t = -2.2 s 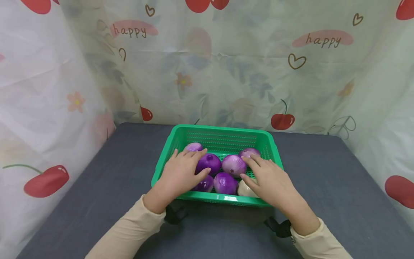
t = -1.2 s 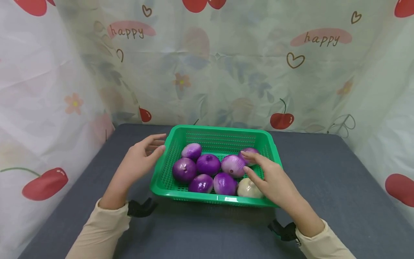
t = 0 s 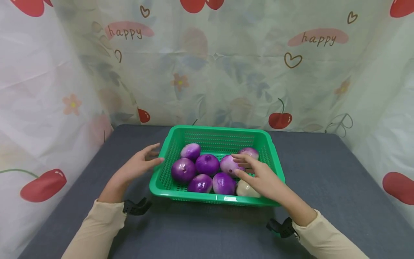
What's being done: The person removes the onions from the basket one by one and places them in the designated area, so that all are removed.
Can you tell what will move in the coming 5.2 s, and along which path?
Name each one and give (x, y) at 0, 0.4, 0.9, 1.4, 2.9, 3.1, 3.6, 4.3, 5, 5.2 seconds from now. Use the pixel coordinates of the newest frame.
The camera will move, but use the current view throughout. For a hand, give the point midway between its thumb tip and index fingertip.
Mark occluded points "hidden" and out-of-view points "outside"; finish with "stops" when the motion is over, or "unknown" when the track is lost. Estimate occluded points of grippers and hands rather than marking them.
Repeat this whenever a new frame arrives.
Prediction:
cream white onion: (248, 189) (248, 189) (248, 189) (248, 189) (243, 187) (243, 187) (243, 184) (286, 148) (298, 146) (293, 150)
right hand: (232, 163) (234, 165) (236, 168) (235, 173) (234, 186) (234, 186) (235, 182) (278, 145) (293, 141) (289, 147)

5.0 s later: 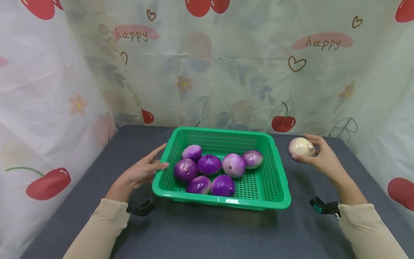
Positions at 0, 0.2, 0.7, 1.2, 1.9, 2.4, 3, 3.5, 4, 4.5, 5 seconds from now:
cream white onion: (301, 149) (296, 153) (292, 159) (290, 160) stops
right hand: (296, 144) (292, 150) (288, 154) (287, 155) (286, 156) (286, 156) (286, 156) (286, 154) (290, 135) (255, 145) (227, 166)

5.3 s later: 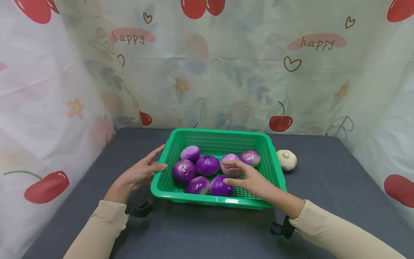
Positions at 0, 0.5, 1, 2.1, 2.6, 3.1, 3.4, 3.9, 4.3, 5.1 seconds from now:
deep purple onion: (221, 187) (221, 187) (223, 188) (235, 166) (269, 145) (302, 137) (311, 137) (315, 144) (314, 149) (310, 158)
right hand: (222, 170) (220, 180) (221, 184) (236, 162) (269, 142) (302, 132) (310, 133) (311, 139) (311, 145) (307, 154)

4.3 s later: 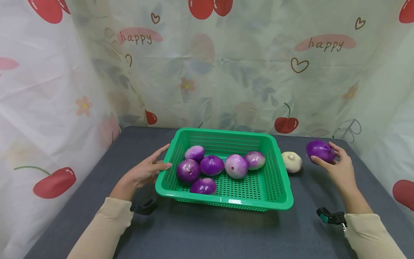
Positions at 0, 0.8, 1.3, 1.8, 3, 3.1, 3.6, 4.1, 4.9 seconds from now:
deep purple onion: (320, 152) (316, 161) (315, 163) stops
right hand: (317, 148) (313, 156) (312, 158) (311, 159) unknown

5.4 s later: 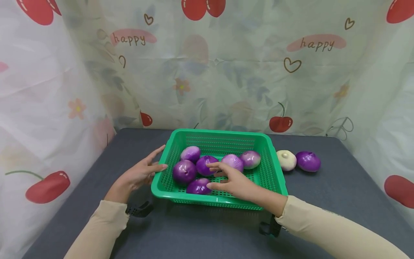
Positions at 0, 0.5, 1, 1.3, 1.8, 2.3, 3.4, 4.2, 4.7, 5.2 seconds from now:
purple and white onion: (199, 187) (199, 187) (199, 188) (200, 188) (201, 187) (205, 179) (241, 157) (297, 134) (324, 135) (333, 146)
right hand: (207, 173) (203, 180) (199, 182) (199, 183) (200, 183) (201, 174) (238, 149) (292, 133) (317, 131) (327, 142)

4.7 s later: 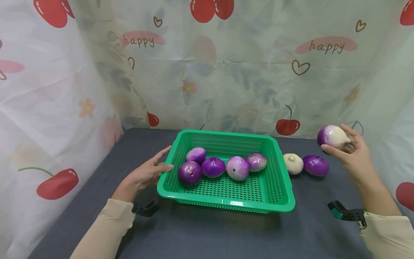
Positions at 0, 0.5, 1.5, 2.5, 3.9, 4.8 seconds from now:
purple and white onion: (332, 139) (343, 150) (345, 165) (341, 168) stops
right hand: (326, 135) (336, 146) (343, 161) (339, 164) (339, 163) (311, 124)

